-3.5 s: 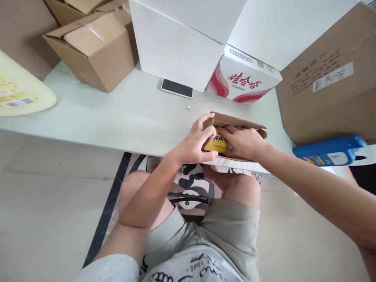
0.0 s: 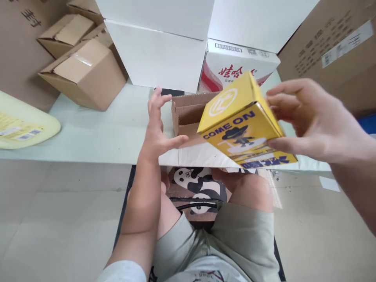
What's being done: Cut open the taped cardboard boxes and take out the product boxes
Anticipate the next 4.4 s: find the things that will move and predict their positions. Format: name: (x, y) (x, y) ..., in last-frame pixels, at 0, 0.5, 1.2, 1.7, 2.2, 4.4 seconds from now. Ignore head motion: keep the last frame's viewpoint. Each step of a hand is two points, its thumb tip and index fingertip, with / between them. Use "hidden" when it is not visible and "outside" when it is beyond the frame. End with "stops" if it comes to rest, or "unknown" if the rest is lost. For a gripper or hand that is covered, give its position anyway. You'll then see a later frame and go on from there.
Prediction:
opened brown cardboard box: (189, 119) (189, 119) (189, 119) (189, 119) (189, 119) (214, 103)
yellow WATER product box: (246, 124) (267, 195) (338, 8) (246, 67) (294, 59) hidden
left hand: (183, 148)/(174, 101) (233, 190)/(236, 148) outside (250, 42)/(231, 56) (283, 20)/(277, 18) (217, 116)/(214, 119)
right hand: (259, 147)/(264, 101) (271, 181)/(243, 155) (306, 76)/outside (249, 84)/(259, 60) unknown

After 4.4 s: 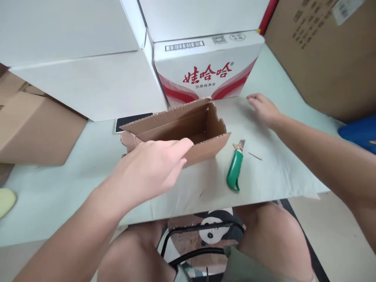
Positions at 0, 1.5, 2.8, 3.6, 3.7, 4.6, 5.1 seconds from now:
opened brown cardboard box: (176, 135) (272, 51) stops
taped brown cardboard box: (38, 125) (38, 125) (38, 125) (57, 137) (64, 136) (193, 172) (179, 173)
left hand: (178, 160)/(175, 166) (188, 162)/(193, 159) (86, 182)/(71, 162) (40, 208)/(18, 183) (36, 215)/(12, 194) (121, 184)/(124, 168) (133, 184)/(133, 171)

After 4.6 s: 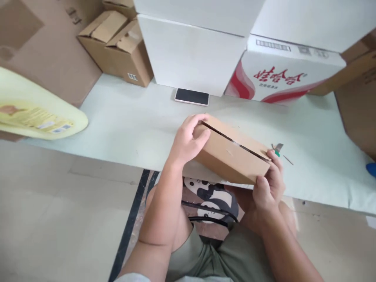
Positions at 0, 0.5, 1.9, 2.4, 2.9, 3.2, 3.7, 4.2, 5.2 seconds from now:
taped brown cardboard box: (231, 152) (210, 149) (214, 153) (234, 154) (238, 158) (237, 158) (233, 158) stops
green utility knife: (277, 152) (277, 152) (288, 158) outside outside (374, 164) (372, 175) (353, 176) (346, 174)
left hand: (207, 131)/(211, 121) (210, 136)/(210, 128) (231, 143)/(219, 130) (233, 145)/(227, 131) (236, 145)/(228, 132) (242, 145)/(229, 133) (243, 147)/(230, 134) (246, 147)/(231, 134) (246, 148)/(231, 134)
right hand: (260, 177)/(260, 160) (267, 176)/(266, 162) (275, 164)/(290, 154) outside unknown

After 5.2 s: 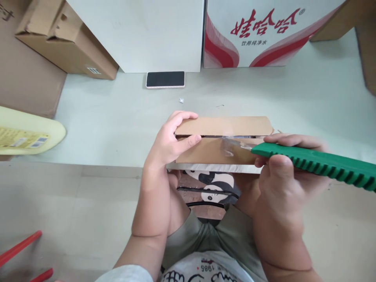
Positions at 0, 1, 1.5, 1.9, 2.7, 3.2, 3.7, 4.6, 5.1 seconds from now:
green utility knife: (311, 162) (318, 163) (314, 161) (322, 162) (359, 160) outside (281, 143) (279, 139) hidden
left hand: (206, 137)/(199, 121) (206, 137)/(198, 121) (205, 137)/(198, 120) (206, 138)/(198, 121) (205, 138)/(198, 120) (197, 139)/(177, 103) (186, 147)/(186, 137) (182, 148)/(198, 148) (189, 149)/(181, 153)
right hand: (267, 157)/(280, 148) (270, 154)/(274, 146) (260, 155)/(269, 146) (276, 152)/(280, 144) unknown

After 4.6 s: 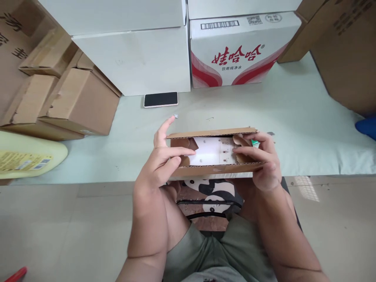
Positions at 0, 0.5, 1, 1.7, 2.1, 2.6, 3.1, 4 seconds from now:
taped brown cardboard box: (213, 152) (215, 151) (214, 147) (217, 147) (215, 148) (205, 169) (197, 168) (202, 173)
left hand: (177, 158)/(192, 156) (182, 158)/(177, 162) (173, 142)/(165, 155) (174, 150)/(164, 155) (173, 153)/(163, 158) (174, 162)/(166, 168) (173, 162)/(168, 168) (174, 162)/(170, 163)
right hand: (268, 164)/(232, 154) (279, 165)/(242, 155) (268, 161)/(254, 155) (264, 163)/(254, 153) (267, 160)/(251, 133) (241, 172)/(245, 172) (217, 170)/(216, 155) (222, 176)/(221, 156)

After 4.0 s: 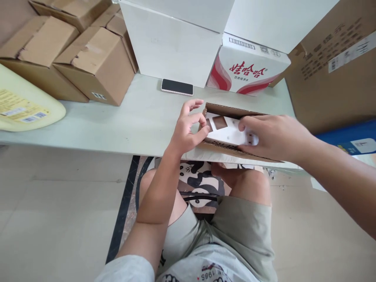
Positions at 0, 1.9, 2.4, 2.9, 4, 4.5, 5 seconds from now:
taped brown cardboard box: (238, 133) (221, 115) (268, 113) (268, 113) (268, 113) (268, 113) (262, 120)
white Su-per Meal product box: (230, 131) hidden (285, 159) (295, 142) hidden (268, 48) (271, 51)
left hand: (211, 127)/(201, 131) (200, 138)/(187, 104) (253, 159)/(242, 150) (309, 149)/(266, 121) unknown

